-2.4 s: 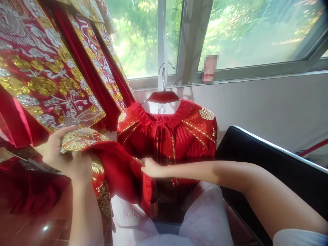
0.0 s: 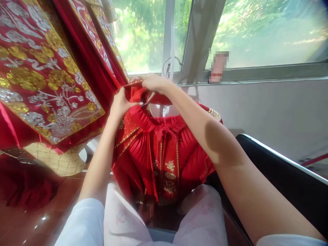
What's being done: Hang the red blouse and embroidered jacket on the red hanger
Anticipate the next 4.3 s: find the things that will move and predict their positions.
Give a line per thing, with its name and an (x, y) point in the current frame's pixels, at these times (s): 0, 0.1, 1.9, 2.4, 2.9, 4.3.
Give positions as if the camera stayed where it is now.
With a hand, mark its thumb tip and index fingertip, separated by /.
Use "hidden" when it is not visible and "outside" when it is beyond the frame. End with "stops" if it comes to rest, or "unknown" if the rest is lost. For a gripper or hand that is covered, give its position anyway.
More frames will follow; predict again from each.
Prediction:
red jacket with gold embroidery: (134, 96) (135, 99) (130, 125) (133, 142) stops
left hand: (140, 103)/(131, 91) (133, 98)/(124, 95) unknown
right hand: (142, 86)/(142, 89) (145, 85)/(144, 89) (142, 88)/(141, 90) (144, 94)/(143, 91) (177, 61)/(172, 81) (167, 102)/(165, 100)

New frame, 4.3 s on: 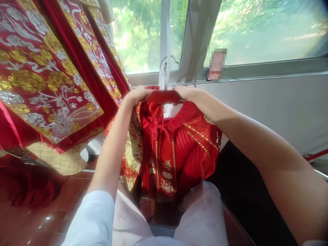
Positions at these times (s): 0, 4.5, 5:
red jacket with gold embroidery: (132, 140) (129, 144) (131, 133)
left hand: (157, 95)/(158, 92) (161, 95)/(162, 98) (183, 93)/(184, 88)
right hand: (165, 101)/(163, 99) (175, 101)/(180, 100) (173, 85)/(183, 92)

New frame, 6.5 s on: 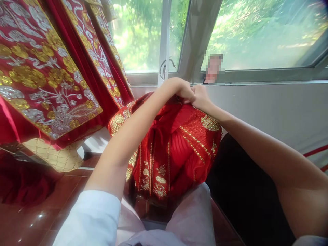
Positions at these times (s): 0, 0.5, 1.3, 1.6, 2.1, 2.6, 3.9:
red jacket with gold embroidery: (128, 120) (134, 117) (153, 109) (154, 113) (152, 124) (153, 129) (165, 137)
left hand: (184, 103)/(182, 101) (184, 102)/(184, 96) (185, 92)/(187, 91) (203, 114)/(209, 101) (196, 109)/(193, 108) (188, 121)/(191, 122) (137, 126)/(129, 129)

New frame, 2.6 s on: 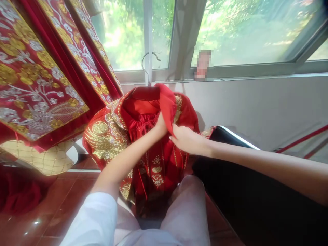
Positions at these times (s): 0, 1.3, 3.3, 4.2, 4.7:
red jacket with gold embroidery: (141, 126) (153, 135) (141, 131) (147, 134) (149, 133)
left hand: (176, 117)/(179, 118) (125, 124)/(118, 127) (137, 85)/(138, 93) (132, 101)/(129, 97) (135, 142)/(128, 129)
right hand: (171, 137)/(170, 136) (176, 117)/(171, 101) (153, 100)/(154, 100) (163, 105)/(165, 96) (167, 145)/(173, 134)

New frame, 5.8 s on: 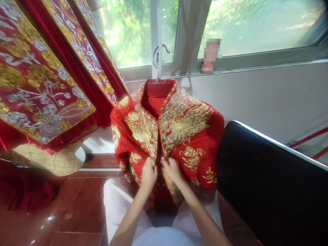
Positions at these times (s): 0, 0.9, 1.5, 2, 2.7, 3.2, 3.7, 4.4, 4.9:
left hand: (155, 167)/(156, 164) (159, 171)/(162, 171) unknown
right hand: (162, 161)/(161, 168) (163, 166)/(162, 165) (172, 172)/(176, 169) (169, 177)/(172, 174) (162, 182)/(164, 183) (163, 184)/(164, 182) (162, 181)/(163, 181) (165, 180)/(167, 178) (165, 182)/(166, 176)

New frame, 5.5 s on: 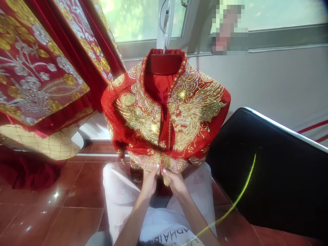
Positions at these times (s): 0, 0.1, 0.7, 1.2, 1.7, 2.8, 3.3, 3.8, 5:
left hand: (158, 164)/(152, 155) (159, 165)/(153, 156) (161, 167)/(157, 160) (159, 167)/(156, 165) (160, 168)/(158, 167) unknown
right hand: (162, 169)/(165, 164) (162, 170)/(164, 163) (163, 166)/(166, 164) (162, 171)/(165, 181) (159, 167)/(161, 170) (159, 164)/(162, 170) (159, 154)/(161, 159) (157, 149)/(158, 154) (159, 102)/(163, 98)

